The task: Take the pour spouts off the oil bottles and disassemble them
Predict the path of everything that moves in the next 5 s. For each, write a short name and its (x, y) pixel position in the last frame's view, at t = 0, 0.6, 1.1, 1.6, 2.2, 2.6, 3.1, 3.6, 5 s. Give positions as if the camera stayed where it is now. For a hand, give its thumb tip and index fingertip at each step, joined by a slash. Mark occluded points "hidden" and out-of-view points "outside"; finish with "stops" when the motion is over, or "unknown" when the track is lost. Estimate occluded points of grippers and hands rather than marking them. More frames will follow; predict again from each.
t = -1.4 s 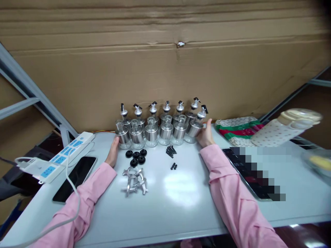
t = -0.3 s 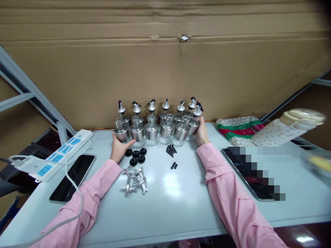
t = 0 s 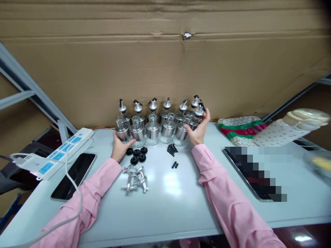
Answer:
glass oil bottle with steel sleeve: (192, 125) (192, 124) (203, 120) (167, 185) (167, 194) (168, 197) (166, 194) (177, 185) (194, 127)
silver pour spout body: (199, 110) (198, 110) (224, 103) (169, 160) (166, 164) (166, 163) (198, 150) (212, 161) (208, 111)
black spout lever: (203, 106) (202, 105) (232, 96) (171, 149) (162, 153) (160, 152) (202, 137) (216, 145) (209, 105)
black rubber spout stopper: (198, 115) (197, 115) hidden hidden (166, 174) (167, 174) (195, 158) hidden hidden
silver pour spout body: (129, 189) (129, 189) (129, 189) (132, 199) (131, 195) stops
left hand: (134, 139)/(120, 128) (134, 139)/(120, 129) (122, 138)/(113, 129) (169, 210)/(157, 174) (175, 214)/(171, 186) (176, 221)/(172, 188) (176, 218)/(172, 181) (174, 211)/(169, 179) (170, 191)/(167, 180)
right hand: (183, 125)/(205, 109) (185, 121)/(203, 109) (220, 105)/(221, 100) (173, 165)/(165, 159) (173, 167)/(161, 165) (174, 163)/(161, 163) (204, 157)/(190, 150) (221, 174)/(208, 152) (207, 114)/(206, 110)

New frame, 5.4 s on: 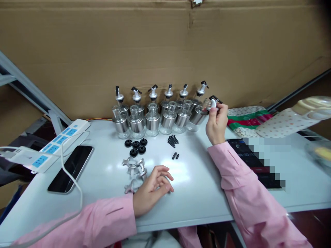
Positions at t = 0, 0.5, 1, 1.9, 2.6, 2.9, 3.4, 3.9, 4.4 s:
silver pour spout body: (213, 104) (184, 132) (160, 166) (160, 172) (162, 176) stops
black spout lever: (215, 99) (181, 129) (163, 157) hidden (186, 140) (183, 141) (182, 143) (178, 141) hidden
left hand: (172, 184)/(169, 173) (170, 179)/(169, 170) (163, 172)/(168, 172) (165, 174)/(167, 182) stops
right hand: (214, 108)/(211, 106) (183, 133)/(185, 129) (160, 164)/(167, 168) (166, 173)/(166, 171) (188, 141)/(186, 140) (187, 140)/(186, 142) (186, 141)/(181, 141) (181, 145)/(176, 141) (176, 147)/(171, 142)

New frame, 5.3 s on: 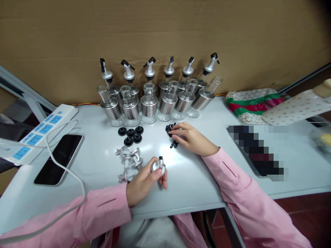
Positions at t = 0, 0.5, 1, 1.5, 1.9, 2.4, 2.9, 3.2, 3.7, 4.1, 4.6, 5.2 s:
left hand: (163, 166)/(165, 175) (163, 166)/(164, 175) (163, 166)/(164, 175) (163, 167)/(164, 176) (163, 166)/(164, 176) (163, 166)/(164, 176) (163, 166)/(164, 175) (163, 165)/(164, 175) (158, 164)/(164, 176) (157, 163)/(165, 176) (157, 163)/(164, 176) (155, 161)/(165, 182)
right hand: (173, 136)/(167, 135) (174, 134)/(170, 133) (172, 137)/(167, 135) (185, 130)/(175, 129) (182, 132)/(176, 132) (180, 133)/(169, 134) (178, 134)/(167, 132) (177, 134)/(169, 133) (183, 130)/(173, 129) (184, 129)/(176, 126) (180, 132)/(175, 130) (173, 139)/(168, 140)

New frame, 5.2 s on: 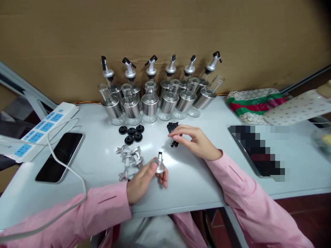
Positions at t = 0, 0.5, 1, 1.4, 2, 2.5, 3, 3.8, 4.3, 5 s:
small black spout cap: (160, 153) (165, 156) (173, 144) (175, 141) (177, 142) stops
right hand: (174, 137)/(169, 139) (167, 156)/(164, 159) (174, 140)/(179, 142) (178, 133)/(179, 137) (177, 138)/(180, 139) (182, 146)/(174, 141) (177, 147)/(173, 143) (168, 152)/(168, 144) (170, 147)/(168, 147) (178, 149)/(170, 143)

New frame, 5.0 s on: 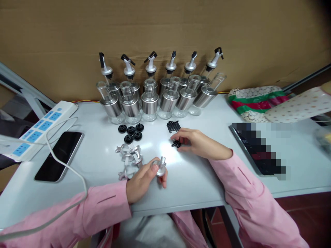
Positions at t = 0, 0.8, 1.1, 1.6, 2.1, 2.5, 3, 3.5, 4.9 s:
silver pour spout body: (160, 168) (160, 168) (161, 168) (161, 168) (160, 168) (161, 168) (160, 164) (160, 162) (163, 157)
left hand: (158, 161)/(165, 180) (158, 161)/(165, 179) (158, 161)/(165, 179) (158, 161)/(165, 179) (158, 162)/(164, 180) (158, 161)/(165, 180) (157, 165)/(163, 177) (166, 167)/(165, 171) (161, 166)/(166, 171)
right hand: (178, 148)/(170, 141) (174, 148)/(171, 144) (171, 149)/(168, 146) (176, 150)/(170, 149) (173, 148)/(170, 147) (173, 148)/(168, 144) (166, 165)/(158, 160) (165, 159)/(158, 158) (170, 151)/(164, 151)

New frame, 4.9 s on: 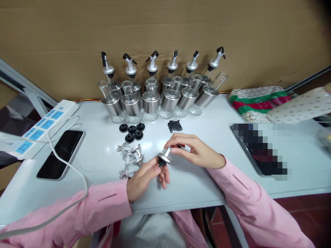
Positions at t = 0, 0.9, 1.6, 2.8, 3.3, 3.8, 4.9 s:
silver pour spout body: (164, 156) (166, 157) (165, 159) (166, 164) (164, 160) (166, 159) (140, 137)
black rubber spout stopper: (162, 163) (163, 164) (162, 163) (161, 167) (159, 164) (161, 163) (119, 137)
left hand: (162, 165)/(167, 171) (165, 167)/(170, 170) (165, 162)/(169, 170) (169, 171)/(161, 176) (159, 162)/(153, 174) (161, 160)/(147, 174) (120, 139)/(116, 138)
right hand: (171, 150)/(165, 150) (172, 152)/(165, 151) (171, 158)/(167, 155) (168, 158)/(186, 164) (171, 161)/(168, 163) (175, 160)/(168, 160) (147, 135)/(146, 139)

